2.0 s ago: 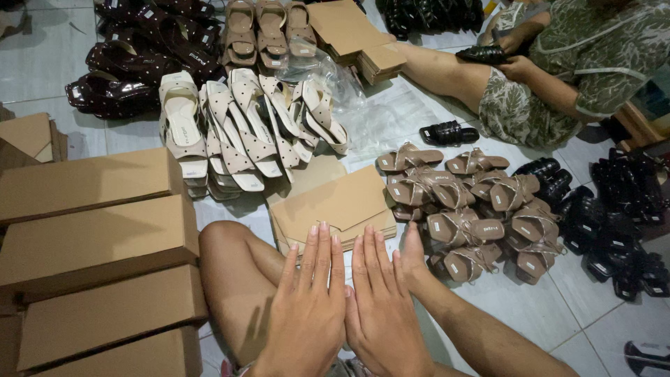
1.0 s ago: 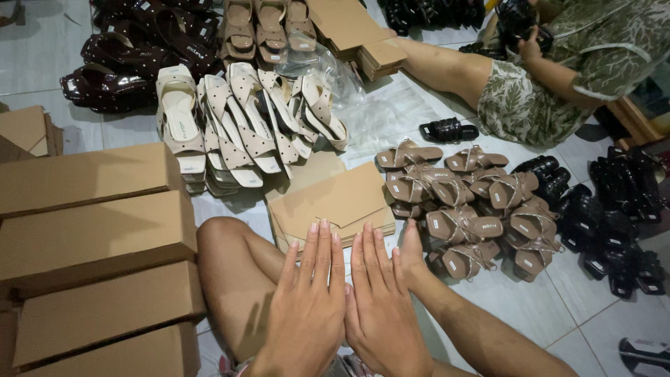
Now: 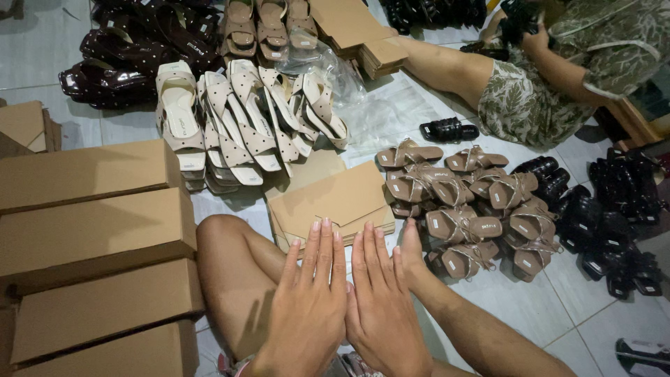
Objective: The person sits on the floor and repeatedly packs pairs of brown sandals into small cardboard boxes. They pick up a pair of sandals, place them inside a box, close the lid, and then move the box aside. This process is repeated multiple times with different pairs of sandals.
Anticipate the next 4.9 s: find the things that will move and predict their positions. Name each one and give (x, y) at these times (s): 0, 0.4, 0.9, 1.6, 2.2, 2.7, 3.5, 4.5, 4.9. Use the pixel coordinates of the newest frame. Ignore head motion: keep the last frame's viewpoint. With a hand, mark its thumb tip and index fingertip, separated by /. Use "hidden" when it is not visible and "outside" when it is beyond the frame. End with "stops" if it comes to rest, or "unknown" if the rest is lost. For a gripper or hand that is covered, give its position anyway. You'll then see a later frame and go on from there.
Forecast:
small cardboard shoe box: (330, 200) (334, 201) (331, 199) (336, 183) (334, 203) (340, 205) (347, 204) (345, 211) (347, 213)
left hand: (341, 286)/(333, 234) (303, 215)/(313, 192) (302, 234)/(320, 226) (314, 249)/(335, 211) (309, 226)/(280, 196) (310, 227)/(317, 206) (315, 215)/(318, 198) (325, 220)/(318, 213) (330, 215)/(320, 205)
right hand: (349, 286)/(362, 235) (369, 214)/(379, 186) (451, 212)/(451, 189) (371, 227)/(366, 204) (339, 223)/(350, 224) (343, 220)/(361, 222) (385, 210)/(393, 203) (378, 214)/(375, 213) (375, 211)/(384, 194)

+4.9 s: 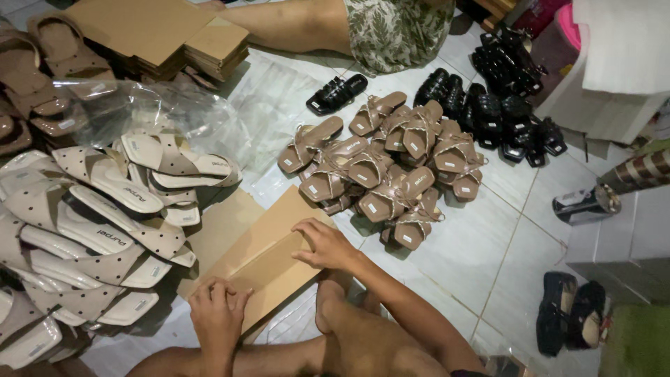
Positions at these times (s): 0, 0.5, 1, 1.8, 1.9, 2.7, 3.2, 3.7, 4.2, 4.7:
small cardboard shoe box: (267, 272) (265, 281) (254, 285) (249, 267) (248, 263) (241, 260) stops
brown cross-strap sandal: (358, 162) (358, 162) (358, 162) (358, 162) (358, 162) (361, 172) (340, 205) (322, 230) (296, 243) (285, 243)
brown cross-strap sandal: hidden hidden hidden hidden hidden hidden (354, 207) (298, 216) (309, 272) (328, 238)
left hand: (248, 292)/(229, 291) (232, 298)/(215, 293) (188, 292)/(197, 289) (180, 291)/(175, 285) (178, 299)/(172, 292) (176, 298)/(171, 295) (278, 295)/(264, 280) (286, 306)/(285, 272) (248, 284)/(250, 266) (260, 290)/(271, 279)
right hand: (295, 257)/(294, 229) (295, 254)/(298, 236) (315, 291)/(303, 251) (309, 274)/(307, 248) (318, 254)/(320, 231) (360, 190)/(383, 174) (333, 252)/(367, 223) (309, 305)/(328, 256) (308, 301)/(322, 252) (319, 262)/(340, 240)

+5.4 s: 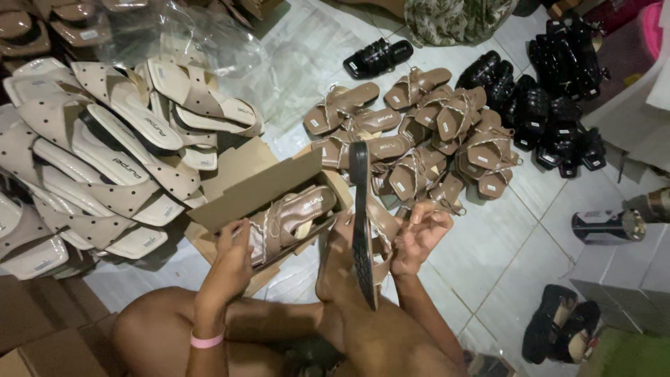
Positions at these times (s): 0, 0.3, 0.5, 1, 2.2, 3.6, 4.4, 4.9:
small cardboard shoe box: (270, 209) (270, 209) (270, 209) (270, 209) (270, 209) (274, 220) (262, 221) (264, 220)
brown cross-strap sandal: (288, 222) (287, 224) (285, 223) (245, 214) stops
brown cross-strap sandal: (368, 225) (368, 225) (365, 225) (340, 225) (319, 236) (282, 222) (263, 227) (263, 227)
left hand: (248, 250)/(247, 223) (244, 254)/(247, 221) (247, 260)/(241, 219) (316, 260)/(321, 208) (299, 285)/(293, 237) (253, 262)/(244, 241) (215, 263)/(199, 226) (221, 261)/(222, 239)
right hand: (406, 233)/(433, 220) (408, 243)/(435, 222) (409, 244)/(433, 219) (377, 205)/(361, 203) (353, 199)/(335, 200) (321, 214)/(320, 191) (333, 227)/(318, 191) (325, 227)/(310, 190)

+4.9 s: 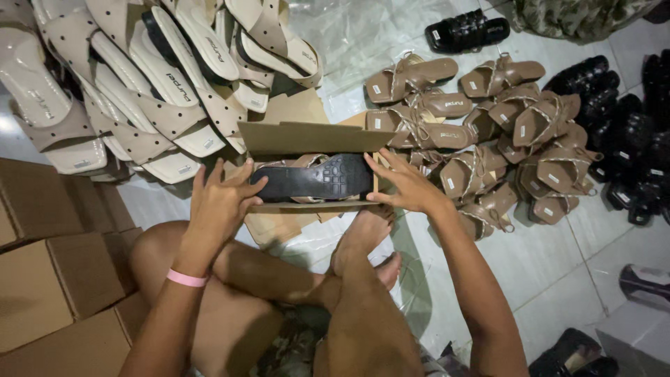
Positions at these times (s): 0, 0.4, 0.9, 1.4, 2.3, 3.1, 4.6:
left hand: (260, 202)/(266, 180) (256, 197)/(262, 162) (272, 215)/(240, 149) (280, 197)/(247, 152) (279, 196)/(245, 154) (284, 215)/(296, 196) (272, 195)/(272, 184)
right hand: (370, 199)/(366, 156) (369, 196)/(367, 154) (356, 204)/(368, 157) (360, 189)/(369, 156) (286, 128)/(264, 97) (339, 204)/(320, 182) (373, 202)/(377, 172)

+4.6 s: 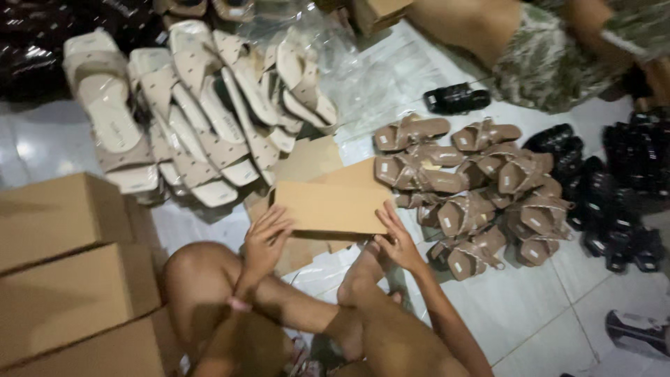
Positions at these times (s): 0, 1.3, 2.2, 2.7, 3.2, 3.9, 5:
small cardboard shoe box: (333, 207) (330, 207) (303, 220) (219, 305) outside outside outside
left hand: (288, 229)/(289, 220) (294, 239)/(309, 218) (307, 266)/(273, 257) (240, 329)/(163, 335) outside outside (183, 361)/(149, 368)
right hand: (375, 238)/(377, 211) (351, 237)/(340, 222) (314, 259)/(327, 188) (306, 312)/(287, 229) (117, 330)/(115, 281) (97, 339)/(75, 285) (146, 245)/(140, 227)

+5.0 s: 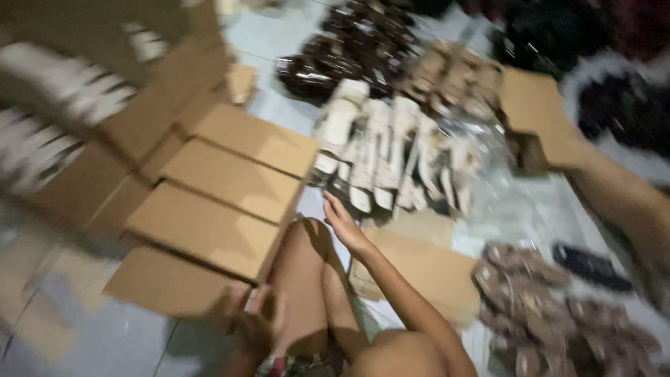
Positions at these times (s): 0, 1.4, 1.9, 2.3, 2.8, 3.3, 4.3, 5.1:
small cardboard shoe box: (419, 272) (442, 292) (454, 292) (459, 295) (452, 293) (455, 295) (444, 287) (426, 282)
left hand: (284, 289)/(269, 274) (397, 278)/(405, 249) (429, 284)/(442, 274) (424, 280)/(438, 281) (420, 279)/(430, 284) (427, 280)/(438, 262) (404, 228)/(408, 232) (384, 247)/(373, 233)
right hand: (327, 204)/(325, 194) (426, 305)/(433, 317) (439, 302)/(447, 326) (458, 316)/(464, 313) (468, 338)/(481, 325) (471, 337)/(478, 324) (482, 353)/(517, 357) outside

